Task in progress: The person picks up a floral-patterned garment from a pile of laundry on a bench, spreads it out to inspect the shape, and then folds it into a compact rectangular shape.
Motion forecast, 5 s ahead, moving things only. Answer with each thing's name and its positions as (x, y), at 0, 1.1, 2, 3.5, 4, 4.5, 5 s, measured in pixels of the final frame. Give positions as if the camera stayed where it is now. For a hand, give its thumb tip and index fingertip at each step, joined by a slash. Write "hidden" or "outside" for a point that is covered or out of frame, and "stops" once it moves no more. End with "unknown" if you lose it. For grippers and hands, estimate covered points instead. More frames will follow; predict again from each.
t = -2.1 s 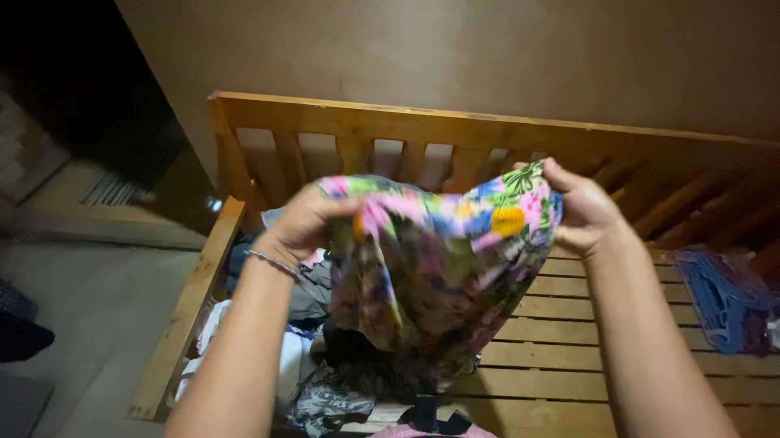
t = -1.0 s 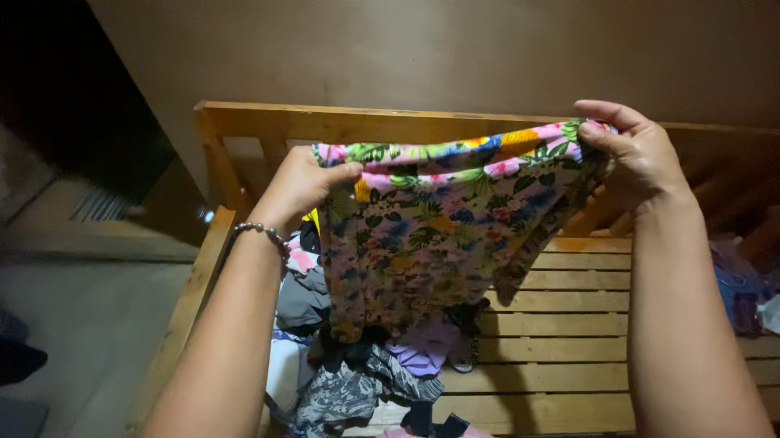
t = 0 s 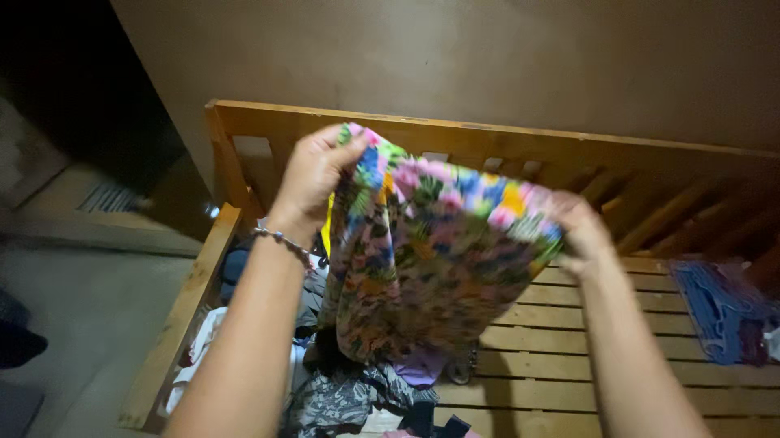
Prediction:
pink floral garment: (427, 249) (451, 194) (533, 219) (394, 237) (397, 243) (413, 248) (477, 224)
left hand: (365, 139)/(375, 143) (335, 111)/(339, 92) (472, 93)/(484, 55) (413, 119)/(406, 100) (394, 139)/(390, 124) (398, 174)/(378, 128) (437, 279)/(446, 249)
right hand: (545, 207)/(544, 201) (614, 112)/(615, 83) (640, 105)/(656, 73) (446, 224)/(439, 180) (467, 197)/(468, 154) (440, 199)/(428, 200) (511, 144)/(477, 145)

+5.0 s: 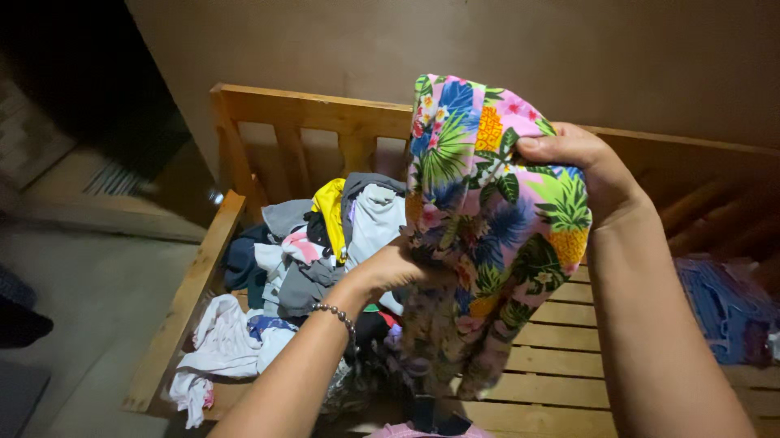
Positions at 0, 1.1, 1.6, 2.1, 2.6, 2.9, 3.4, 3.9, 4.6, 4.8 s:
pink floral garment: (487, 225) (459, 226) (411, 272) (418, 254) (421, 244) (417, 259) (405, 252) (410, 285) (421, 228) (424, 229)
left hand: (444, 279)/(453, 248) (413, 195)/(424, 194) (370, 195)/(375, 202) (390, 197)/(400, 198) (409, 198)/(412, 198) (394, 183)/(402, 186) (407, 195)/(411, 201) (379, 186)/(385, 182) (377, 265)/(415, 266) (357, 254)/(389, 247)
right hand: (528, 145)/(492, 144) (538, 183)/(478, 184) (468, 213)/(458, 202) (481, 174)/(474, 160) (489, 204)/(494, 192) (490, 215)/(486, 177) (450, 258)/(447, 186) (422, 238)/(426, 230) (467, 157)/(418, 165) (478, 158)/(444, 165)

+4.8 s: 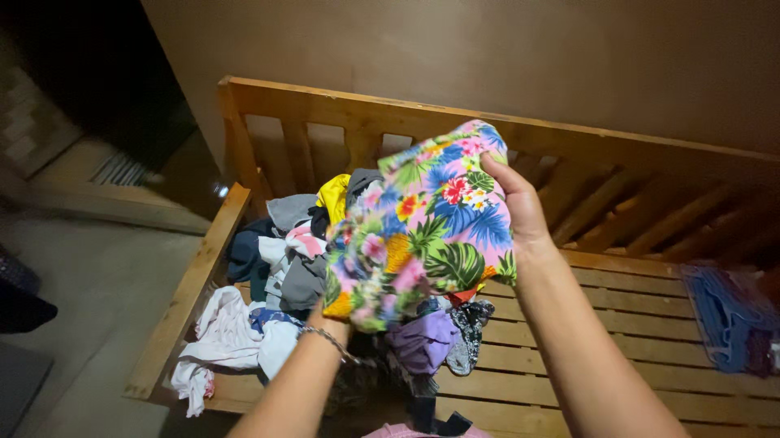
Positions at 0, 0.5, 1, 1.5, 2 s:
pink floral garment: (427, 225) (469, 207) (397, 228) (479, 305) (570, 310)
left hand: (358, 249)/(390, 242) (362, 213)/(394, 226) (356, 207)/(396, 204) (446, 274)/(475, 281) (446, 275)/(481, 286)
right hand: (484, 153)/(449, 159) (450, 190)/(451, 175) (444, 242)/(455, 226) (534, 299)/(500, 293) (603, 302)/(577, 297)

